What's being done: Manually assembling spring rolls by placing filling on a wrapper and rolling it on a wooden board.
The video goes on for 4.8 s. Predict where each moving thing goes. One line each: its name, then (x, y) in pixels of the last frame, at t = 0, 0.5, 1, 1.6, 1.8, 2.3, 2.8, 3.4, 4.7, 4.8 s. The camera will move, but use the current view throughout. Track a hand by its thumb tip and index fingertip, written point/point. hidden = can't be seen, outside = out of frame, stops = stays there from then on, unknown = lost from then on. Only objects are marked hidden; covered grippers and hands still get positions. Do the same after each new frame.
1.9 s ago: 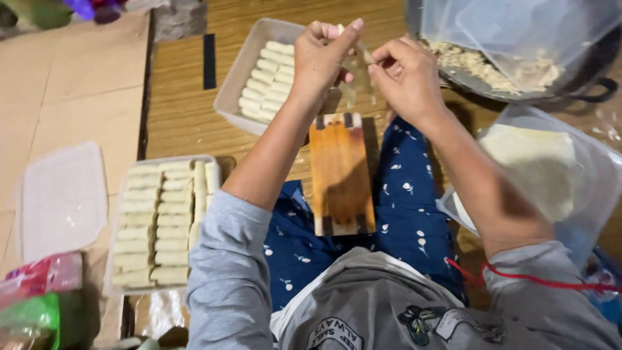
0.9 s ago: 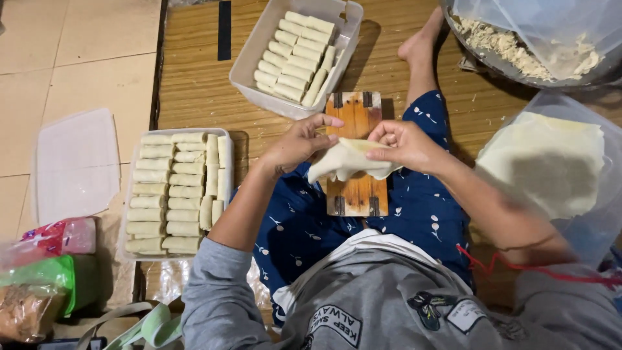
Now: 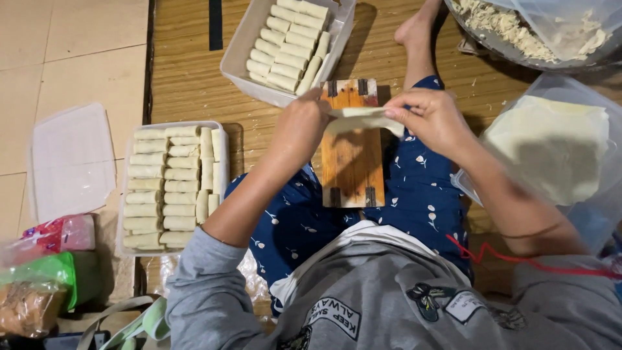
pale spring roll wrapper: (362, 120) (373, 65) (361, 116) (354, 132) (357, 138) (356, 131) (356, 132) (363, 131) stops
left hand: (332, 117)/(330, 114) (352, 60)/(345, 58) (339, 147)/(347, 135) (346, 171)/(338, 146) (322, 143)/(318, 134) (326, 118)/(325, 119) (326, 117)/(325, 119) (314, 119)/(319, 122) (351, 173)/(349, 159) (350, 173)/(350, 159)
right hand: (389, 113)/(387, 111) (407, 63)/(403, 58) (385, 139)/(378, 132) (382, 146)/(378, 142) (360, 102)/(358, 100) (353, 96)/(357, 92) (359, 101)/(363, 93) (371, 90)/(369, 88) (391, 157)/(384, 144) (416, 116)/(412, 109)

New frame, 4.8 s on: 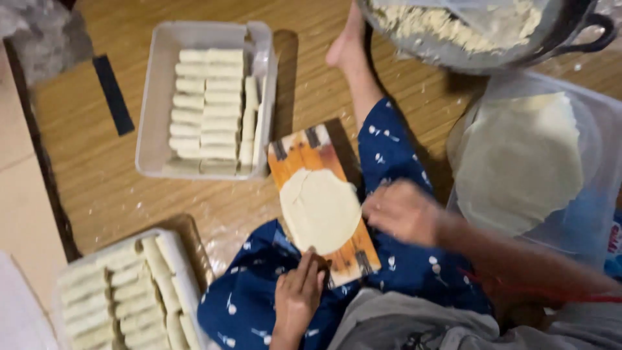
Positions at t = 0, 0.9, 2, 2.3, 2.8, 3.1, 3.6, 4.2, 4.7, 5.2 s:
clump of shredded filling: hidden hidden hidden hidden hidden hidden (372, 100) (295, 213) stops
left hand: (320, 272)/(314, 259) (265, 236)/(261, 231) (263, 242)/(261, 237) (263, 242)/(261, 238) (263, 244)/(260, 240) (264, 245)/(262, 240) (258, 231)/(255, 227) (289, 221)/(283, 220) (300, 219)/(294, 207) (293, 217)/(294, 213)
right hand: (371, 217)/(364, 211) (440, 39)/(440, 35) (464, 22)/(464, 22) (460, 29)/(462, 31) (442, 64)/(442, 59) (444, 65)/(443, 63) (386, 96)/(380, 97) (307, 218)/(295, 203) (313, 211)/(304, 202) (312, 209)/(307, 205)

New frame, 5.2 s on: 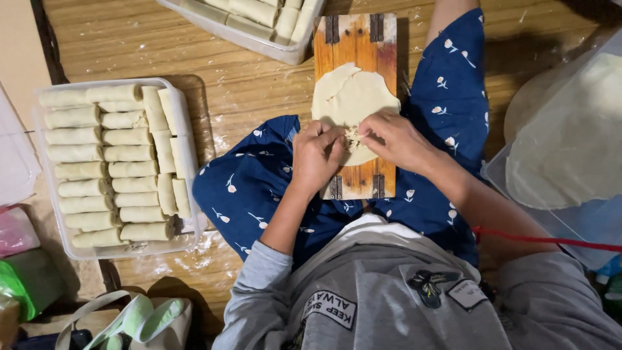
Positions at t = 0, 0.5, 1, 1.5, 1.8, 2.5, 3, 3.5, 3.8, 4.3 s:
clump of shredded filling: (352, 136) (358, 140) (358, 135) (354, 138) (357, 141) (362, 137) (381, 131) (381, 131) (381, 131) (351, 109)
left hand: (343, 141)/(345, 135) (341, 138)/(344, 134) (350, 153)/(346, 122) (351, 143)/(349, 129) (345, 138)/(347, 134) (349, 145)/(337, 143) (325, 126)/(324, 138) (322, 123)/(314, 117) (315, 123)/(310, 117) (308, 117)/(310, 120)
right hand: (366, 139)/(363, 132) (359, 149)/(352, 129) (359, 150)/(354, 125) (365, 138)/(367, 136) (362, 147)/(360, 133) (359, 149)/(359, 127) outside outside outside (365, 108)/(360, 105)

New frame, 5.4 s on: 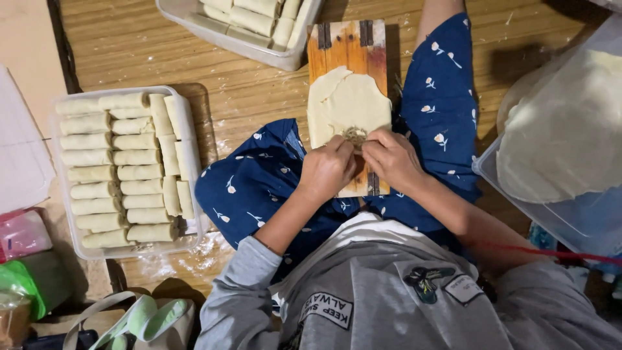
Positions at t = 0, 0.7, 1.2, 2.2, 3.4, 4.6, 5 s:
pale spring roll wrapper: (349, 112) (349, 112) (346, 111) (346, 116) (336, 120) stops
left hand: (351, 155)/(347, 154) (334, 136)/(331, 136) (367, 162)/(363, 132) (365, 161)/(368, 137) (365, 160)/(356, 133) (341, 149)/(337, 142) (342, 155)/(338, 142)
right hand: (362, 151)/(362, 148) (364, 138)/(364, 131) (363, 132)/(362, 123) (368, 172)/(375, 147) (392, 175)/(396, 145) (324, 116)/(331, 98) (334, 113)/(335, 95)

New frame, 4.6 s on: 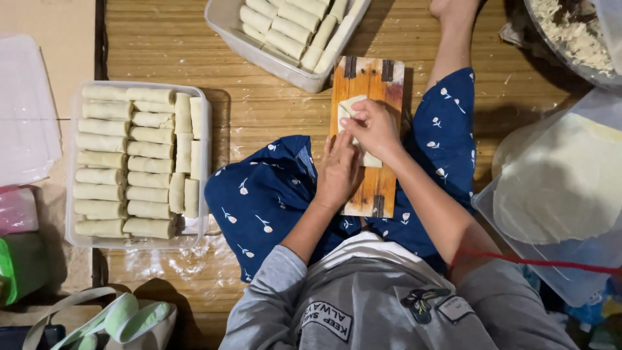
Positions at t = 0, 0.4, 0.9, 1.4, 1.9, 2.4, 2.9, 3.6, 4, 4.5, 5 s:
pale spring roll wrapper: (358, 131) (357, 130) (358, 130) (360, 129) (364, 127) (366, 123) (372, 123) (370, 121) (370, 121) (371, 114) (372, 108)
left hand: (359, 157)/(357, 149) (357, 163)/(356, 150) (358, 158)/(357, 150) (375, 162)/(365, 139) (380, 161)/(369, 139) (380, 162)/(369, 133) (373, 164)/(371, 140) (350, 112)/(352, 103) (365, 151)/(367, 139) (363, 141)/(365, 129) (364, 116)/(358, 113)
right hand: (345, 125)/(352, 110) (353, 124)/(356, 107) (356, 123)/(360, 113) (353, 112)/(355, 109) (350, 98)/(355, 100) (382, 146)/(383, 138) (376, 167)/(381, 151) (380, 158)/(382, 144) (379, 155)/(378, 145) (383, 128)/(385, 127) (385, 124)/(387, 118)

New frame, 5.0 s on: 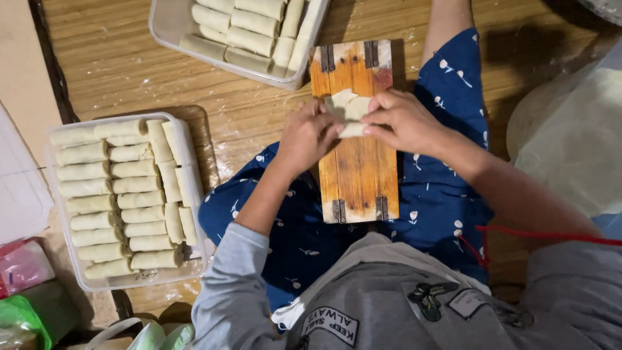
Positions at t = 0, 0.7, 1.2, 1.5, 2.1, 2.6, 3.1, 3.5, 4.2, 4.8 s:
pale spring roll wrapper: (350, 118) (354, 108) (356, 97) (356, 105) (356, 170) (351, 174) (353, 183) (347, 192) (331, 159) outside
left hand: (341, 130)/(335, 126) (342, 116)/(335, 106) (346, 131)/(346, 91) (348, 122)/(346, 96) (346, 173)/(331, 140) (348, 192)/(338, 147) (332, 157)/(336, 150) (336, 182)/(338, 166) (338, 165)/(329, 152) (267, 105)/(262, 92)
right hand: (368, 133)/(370, 124) (367, 118)/(373, 105) (364, 124)/(367, 88) (362, 118)/(364, 97) (367, 178)/(371, 151) (353, 201)/(355, 155) (362, 176)/(352, 173) (353, 193)/(347, 183) (336, 180)/(334, 153) outside

